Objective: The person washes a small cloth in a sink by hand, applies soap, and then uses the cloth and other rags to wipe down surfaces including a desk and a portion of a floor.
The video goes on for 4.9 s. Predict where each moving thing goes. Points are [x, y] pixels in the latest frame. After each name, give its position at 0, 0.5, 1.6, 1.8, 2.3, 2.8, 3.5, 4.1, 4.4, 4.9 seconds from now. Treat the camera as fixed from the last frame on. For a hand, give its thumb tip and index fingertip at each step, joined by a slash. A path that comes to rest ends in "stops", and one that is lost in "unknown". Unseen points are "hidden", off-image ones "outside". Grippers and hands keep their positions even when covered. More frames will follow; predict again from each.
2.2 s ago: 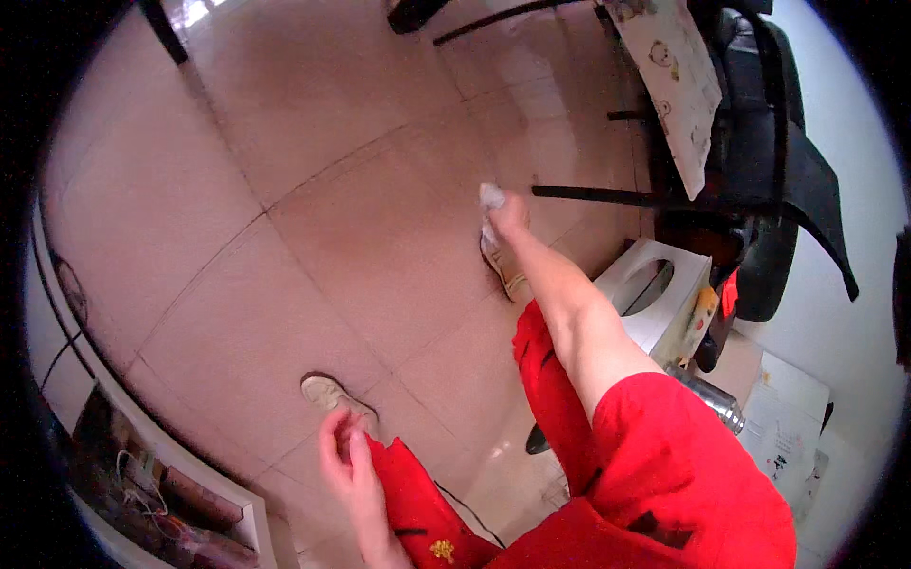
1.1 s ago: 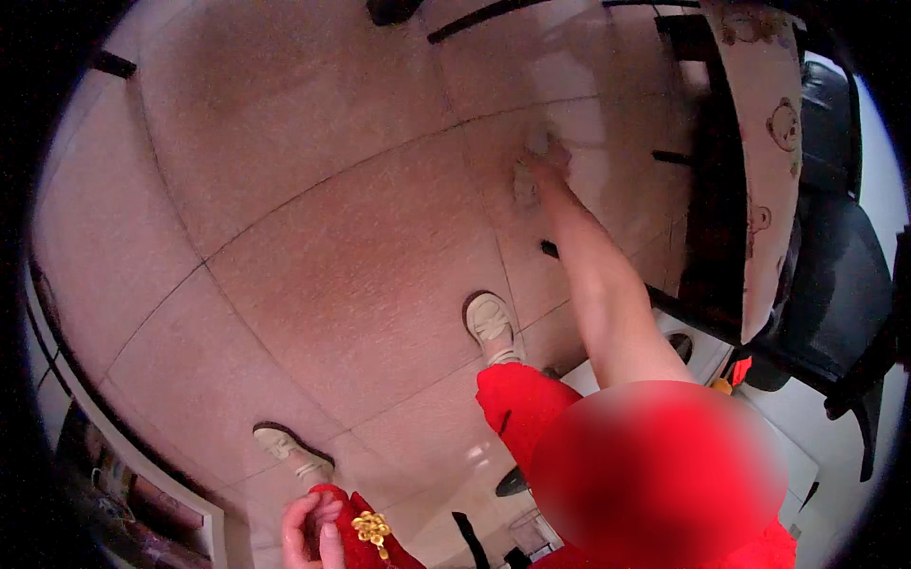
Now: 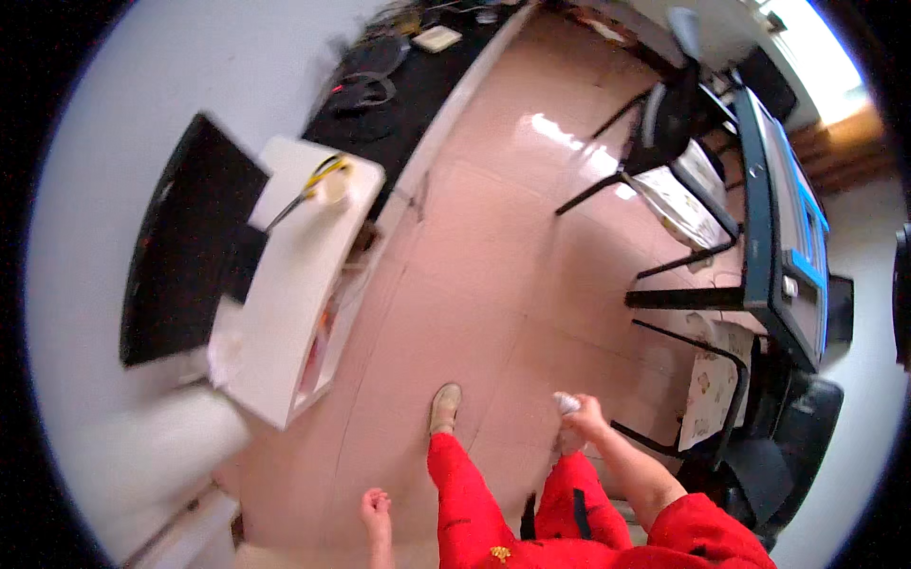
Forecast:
crumpled grey cleaning rag: [568, 411] [550, 410] [395, 478] [342, 514] [356, 459] [362, 369] [258, 366] [286, 338] [320, 293] [340, 490]
white paper tissue: [223, 353] [223, 353] [223, 353] [223, 353] [223, 353] [223, 353] [275, 456] [323, 529] [352, 552] outside
left hand: [383, 498]/[381, 492] outside/[453, 568] outside outside [311, 517]/[291, 507] [261, 364]/[240, 343] [304, 453]/[298, 450] [351, 522]/[347, 520] [381, 546]/[376, 545] outside
right hand: [562, 419]/[566, 405] [548, 411]/[544, 392] [382, 486]/[372, 467] [336, 521]/[319, 494] [350, 469]/[343, 436] [354, 374]/[355, 341] [272, 376]/[259, 360] [293, 341]/[281, 334] [314, 296]/[314, 277] [340, 493]/[327, 485]

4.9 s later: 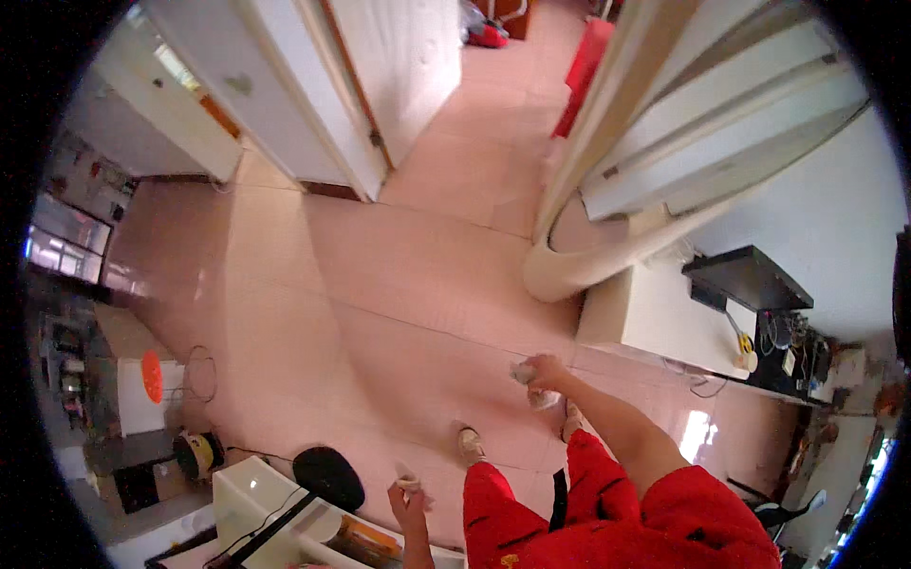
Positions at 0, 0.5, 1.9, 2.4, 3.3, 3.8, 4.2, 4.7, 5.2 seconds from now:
crumpled grey cleaning rag: [532, 384] [590, 382] [498, 376] [397, 300] [276, 197] [264, 195] [220, 125] [127, 100] [135, 66]
white paper tissue: [410, 486] [344, 518] [222, 436] [221, 392] [169, 364] [147, 322] [137, 272] [140, 287] [116, 274]
left hand: [419, 491]/[412, 483] [345, 522]/[338, 515] [230, 435]/[227, 428] [227, 400]/[225, 398] [177, 378]/[176, 382] [151, 339]/[151, 340] [139, 292]/[139, 297] [144, 297]/[146, 303] [121, 280]/[122, 286]
right hand: [534, 386]/[529, 366] [579, 381]/[580, 370] [488, 367]/[490, 364] [436, 291]/[441, 288] [269, 197]/[272, 192] [257, 198]/[260, 194] [210, 134]/[213, 133] [122, 96]/[128, 84] [133, 71]/[136, 68]

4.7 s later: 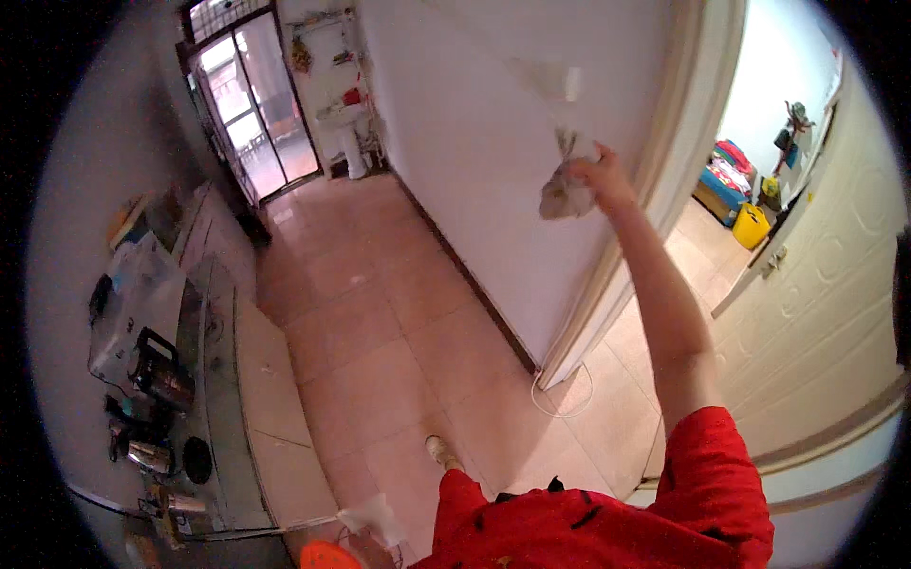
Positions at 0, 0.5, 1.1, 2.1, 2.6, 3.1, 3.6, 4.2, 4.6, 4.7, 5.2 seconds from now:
crumpled grey cleaning rag: [567, 185] [590, 107] [553, 185] [333, 184] [342, 163] [319, 158] [309, 153] [292, 158] [284, 145] stops
white paper tissue: [373, 519] [324, 440] [314, 339] [249, 250] [260, 219] [234, 213] [215, 211] [205, 252] [229, 179] [237, 173] [255, 156]
left hand: [369, 525]/[358, 517] [320, 441]/[313, 436] [318, 338]/[314, 339] [242, 249]/[241, 256] [250, 215]/[255, 222] [228, 209]/[224, 214] [207, 209]/[201, 209] [202, 249]/[197, 252] [227, 176]/[230, 180] [234, 170]/[238, 173] [251, 155]/[253, 157]
right hand: [573, 165]/[585, 148] [583, 113]/[582, 111] [521, 202]/[525, 201] [331, 176]/[334, 175] [338, 160]/[340, 159] [315, 153]/[318, 152] [306, 149]/[311, 148] [292, 154]/[293, 153] [284, 142]/[285, 144] [280, 144]/[281, 144] [282, 136]/[283, 137]

